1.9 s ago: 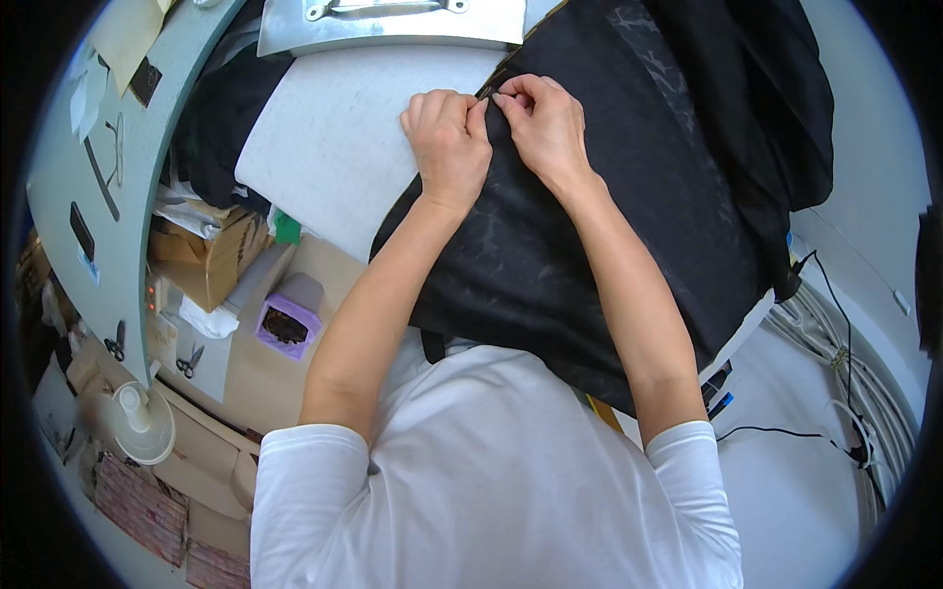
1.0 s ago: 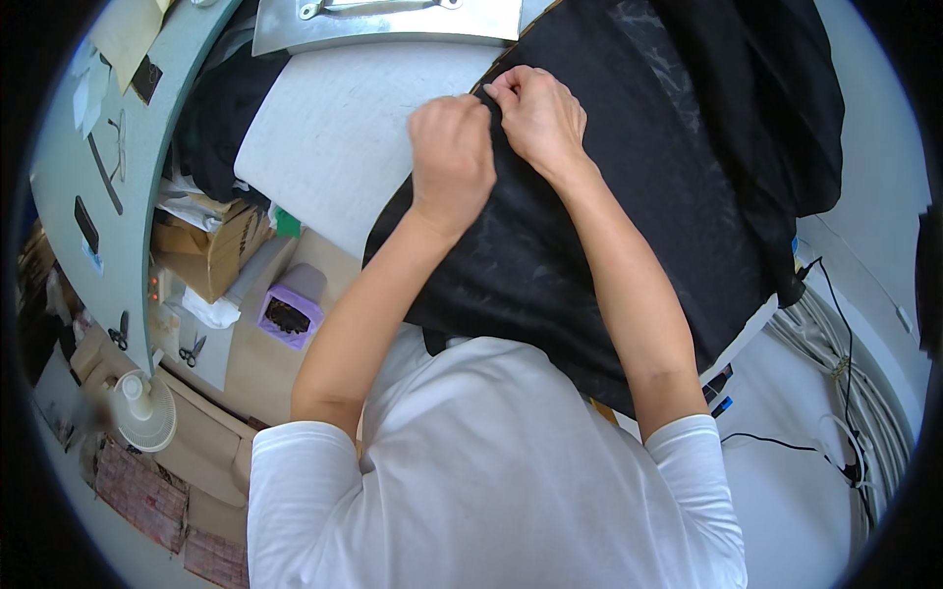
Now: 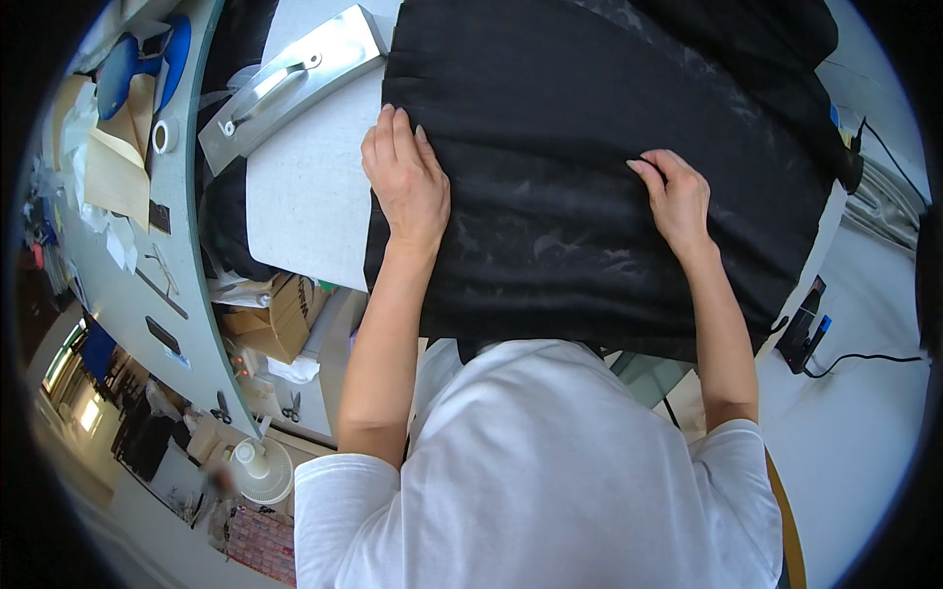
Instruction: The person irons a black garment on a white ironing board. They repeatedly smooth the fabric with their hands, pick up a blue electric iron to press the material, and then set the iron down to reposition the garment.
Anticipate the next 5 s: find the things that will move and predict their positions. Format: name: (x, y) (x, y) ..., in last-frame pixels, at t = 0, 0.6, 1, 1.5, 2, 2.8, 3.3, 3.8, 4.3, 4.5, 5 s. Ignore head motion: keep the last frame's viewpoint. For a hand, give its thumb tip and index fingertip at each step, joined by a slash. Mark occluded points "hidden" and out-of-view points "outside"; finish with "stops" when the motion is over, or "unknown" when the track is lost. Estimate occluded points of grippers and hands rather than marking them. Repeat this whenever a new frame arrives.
black fabric garment: (597, 147) (605, 150) (604, 148) (603, 150) (630, 157) (627, 156) (622, 133) (600, 123) (601, 122) (599, 119) (588, 114)
left hand: (417, 129)/(403, 110) (442, 124)/(402, 103) (455, 130)/(401, 102) (472, 134)/(401, 99) (483, 136)/(404, 99) (413, 122)/(402, 97) (398, 116)/(390, 114) (400, 115)/(397, 114) (402, 108)/(401, 106) (397, 109)/(393, 106) (410, 139)/(405, 117)
right hand: (636, 162)/(645, 161) (624, 159)/(639, 161) (623, 158)/(640, 160) (624, 158)/(639, 159) (526, 179)/(532, 137) unknown

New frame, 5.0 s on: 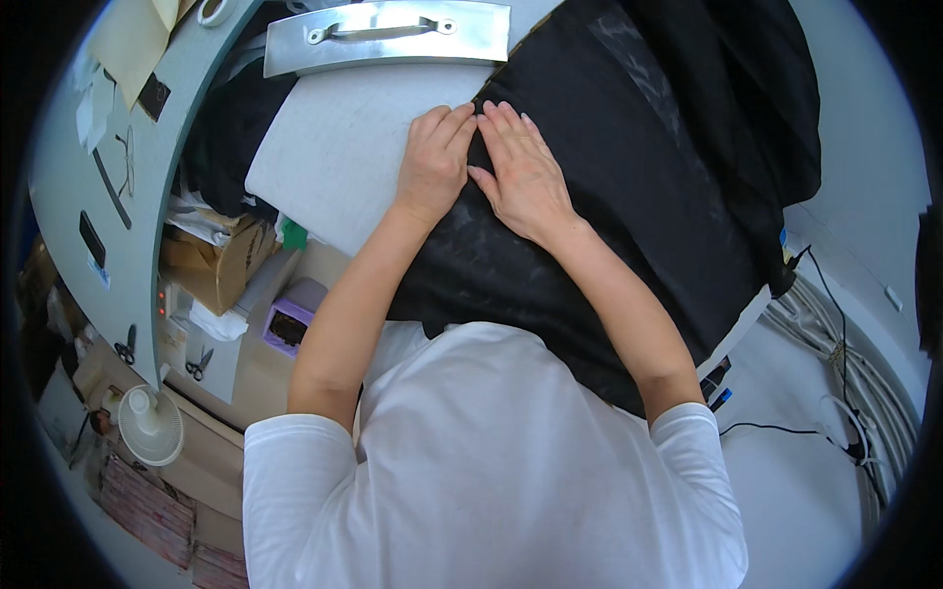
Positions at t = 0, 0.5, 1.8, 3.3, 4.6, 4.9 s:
black fabric garment: (625, 188) (580, 193) (646, 194) (685, 295) (693, 294) (695, 310)
metal pressing weight with handle: (387, 35) (373, 38) (473, 81) (533, 119) stops
left hand: (466, 140)/(474, 120) (472, 140)/(479, 121) (459, 136)/(465, 124) (686, 271)/(683, 268) (679, 273)/(680, 268) (690, 320)/(714, 305)
right hand: (477, 167)/(485, 119) (385, 33)/(411, 23) (490, 98)/(503, 94) (704, 331)/(705, 333) (717, 321)/(712, 322) (714, 320)/(710, 321)

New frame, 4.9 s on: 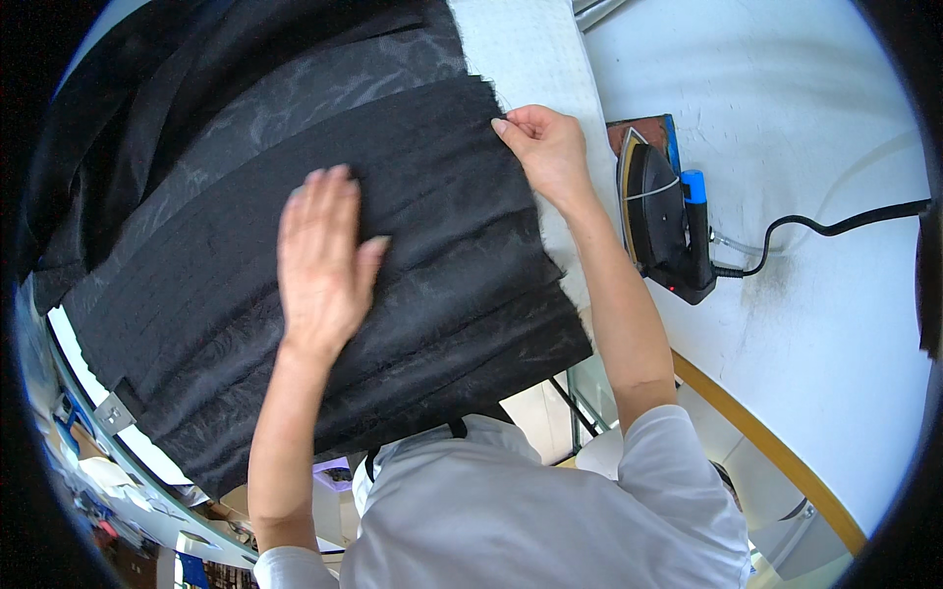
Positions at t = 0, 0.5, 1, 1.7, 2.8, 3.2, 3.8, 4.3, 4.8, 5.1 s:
black fabric garment: (376, 206) (322, 221) (324, 221) (317, 226) (276, 250) (269, 272) (244, 291) (313, 249) (265, 282) (262, 283)
left hand: (370, 239)/(349, 181) (489, 240)/(458, 161) (514, 216)/(483, 141) (508, 199)/(492, 139) (502, 206)/(482, 147) (504, 202)/(477, 142) (309, 235)/(239, 217) (284, 258)/(224, 243) (410, 355)/(387, 331) (421, 370)/(397, 347)
right hand: (493, 124)/(502, 128) (495, 126)/(501, 128) (494, 123)/(500, 125) (518, 157)/(524, 162) (495, 110)/(533, 68) (481, 71)/(511, 37) stops

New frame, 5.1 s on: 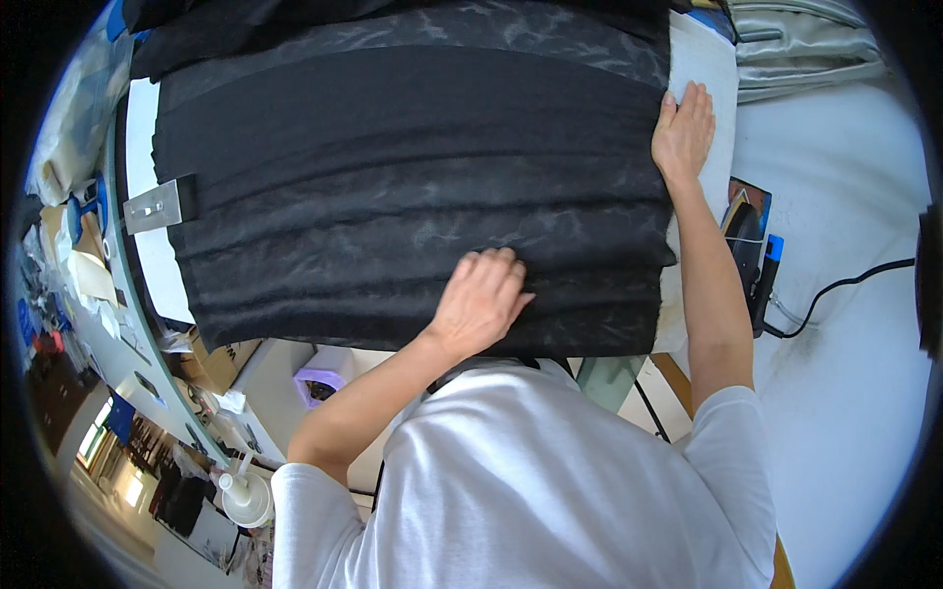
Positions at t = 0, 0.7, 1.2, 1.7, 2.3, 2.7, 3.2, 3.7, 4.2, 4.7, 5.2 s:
black fabric garment: (413, 155) (410, 162) (401, 166) (397, 168) (400, 165) (407, 156) (419, 148) (443, 132) (441, 134) (494, 132) (477, 139)
left hand: (523, 297)/(517, 265) (388, 299)/(363, 279) (378, 289)/(357, 274) (329, 261)/(309, 249) (291, 253)/(271, 237) (388, 250)/(377, 220) (530, 145)/(508, 91) (552, 142)/(523, 87) (548, 143)/(515, 86) (508, 144)/(462, 91) unknown

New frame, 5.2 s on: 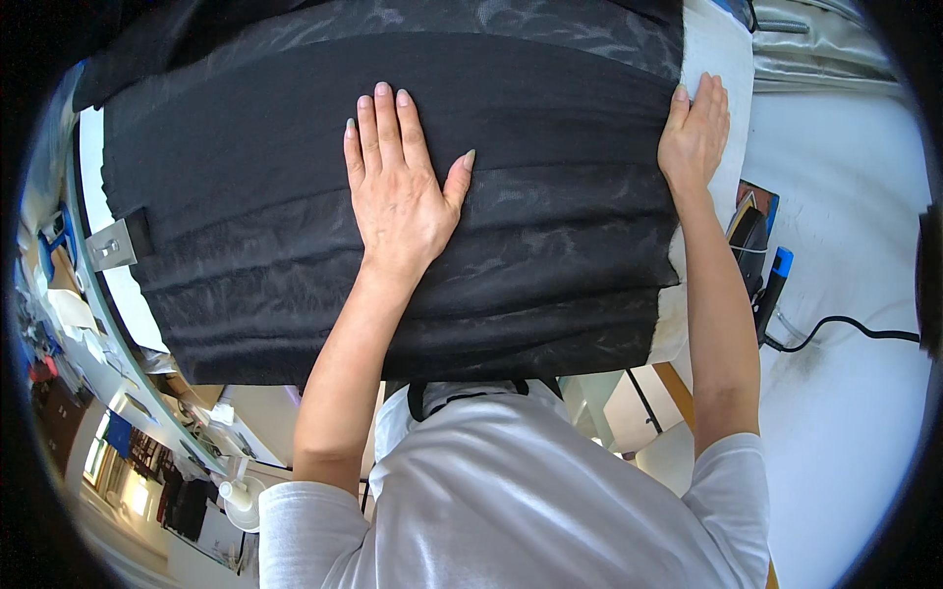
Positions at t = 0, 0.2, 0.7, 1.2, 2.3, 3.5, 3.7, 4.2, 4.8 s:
black fabric garment: (449, 135) (441, 141) (407, 146) (377, 153) (407, 148) (364, 138) (403, 146) (387, 127) (340, 172)

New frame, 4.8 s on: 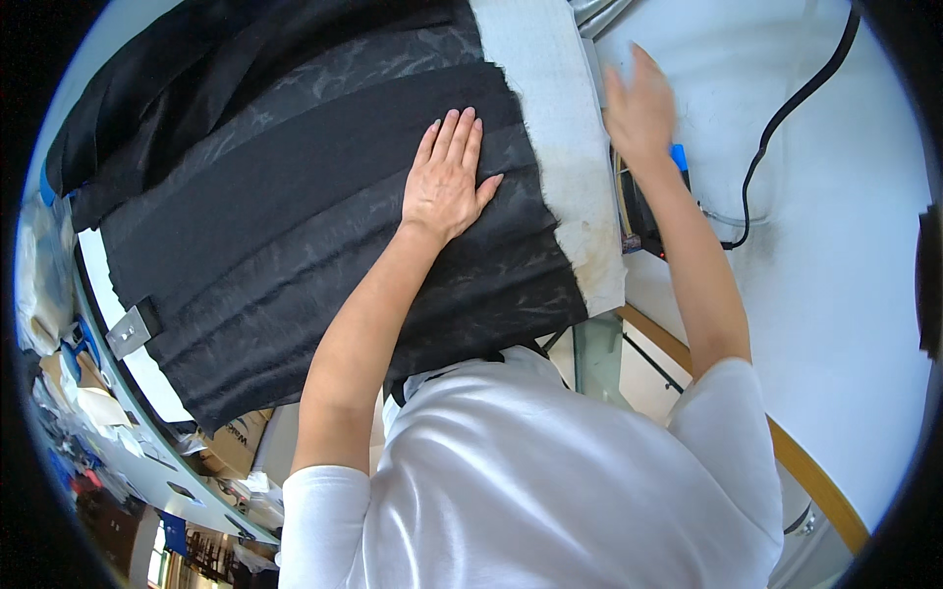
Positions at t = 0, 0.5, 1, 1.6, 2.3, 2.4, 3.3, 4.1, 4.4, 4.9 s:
electric iron with blue handle: (656, 206) (658, 156) (303, 212) (500, 130) (296, 218) (296, 220) (229, 265) (233, 264) (238, 263) (207, 287)
left hand: (500, 173)/(477, 118) (522, 162)/(484, 125) (544, 133)/(514, 98) (310, 204)/(267, 183) unknown
right hand: (606, 73)/(634, 48) (656, 108)/(675, 131) (292, 234)/(295, 211) (502, 137)/(525, 114) (299, 237)/(320, 205) (300, 236)/(323, 205) (226, 288)/(235, 254) (238, 280)/(244, 254) (243, 282)/(248, 252) (207, 310)/(213, 283)

